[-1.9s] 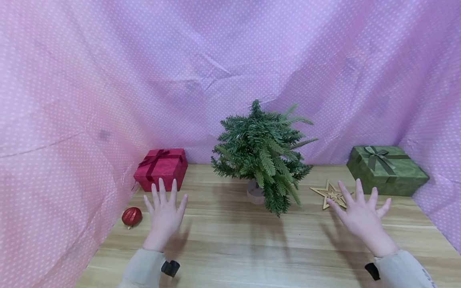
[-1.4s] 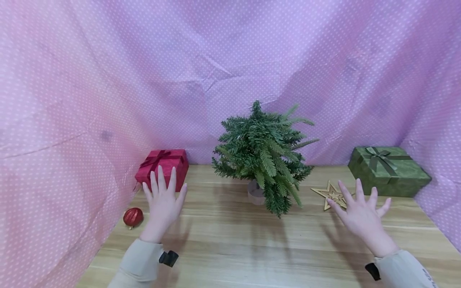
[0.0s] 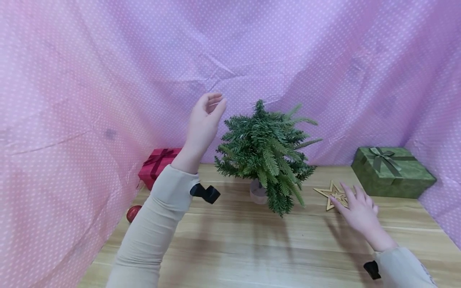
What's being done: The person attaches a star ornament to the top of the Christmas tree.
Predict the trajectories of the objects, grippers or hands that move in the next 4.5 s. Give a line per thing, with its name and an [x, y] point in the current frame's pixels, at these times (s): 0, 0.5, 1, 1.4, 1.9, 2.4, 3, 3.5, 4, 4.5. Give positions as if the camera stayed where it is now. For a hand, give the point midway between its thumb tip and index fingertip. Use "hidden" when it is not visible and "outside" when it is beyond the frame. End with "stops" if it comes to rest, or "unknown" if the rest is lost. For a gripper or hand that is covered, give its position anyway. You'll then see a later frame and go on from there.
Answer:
gold star tree topper: [334, 196] [334, 196] [334, 196] [334, 196] [335, 197] [336, 196] [338, 194] [339, 196] [344, 188] [348, 173]
left hand: [223, 96] [245, 90] [253, 100] [260, 108] [259, 113] stops
right hand: [338, 190] [343, 192] [344, 192] [345, 195] [343, 198] [343, 199] [341, 199] [342, 198] [345, 192] [355, 179]

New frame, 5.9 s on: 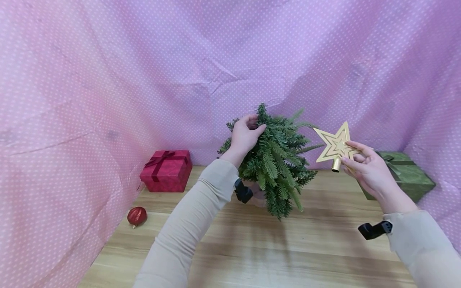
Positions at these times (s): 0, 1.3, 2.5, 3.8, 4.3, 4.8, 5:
gold star tree topper: [339, 145] [297, 110] [283, 82] [271, 76] [269, 76] [266, 80] [266, 80]
right hand: [346, 150] [304, 113] [289, 83] [277, 75] [275, 74] [273, 78] [272, 78]

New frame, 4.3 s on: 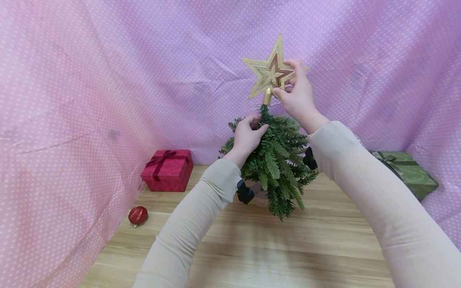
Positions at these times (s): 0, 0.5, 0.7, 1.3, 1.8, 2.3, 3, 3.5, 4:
gold star tree topper: [272, 74] [269, 78] [268, 79] [268, 83] [266, 88] stops
right hand: [277, 73] [275, 76] [274, 77] [274, 80] [271, 86] [270, 88] [269, 88] [269, 87] [272, 84]

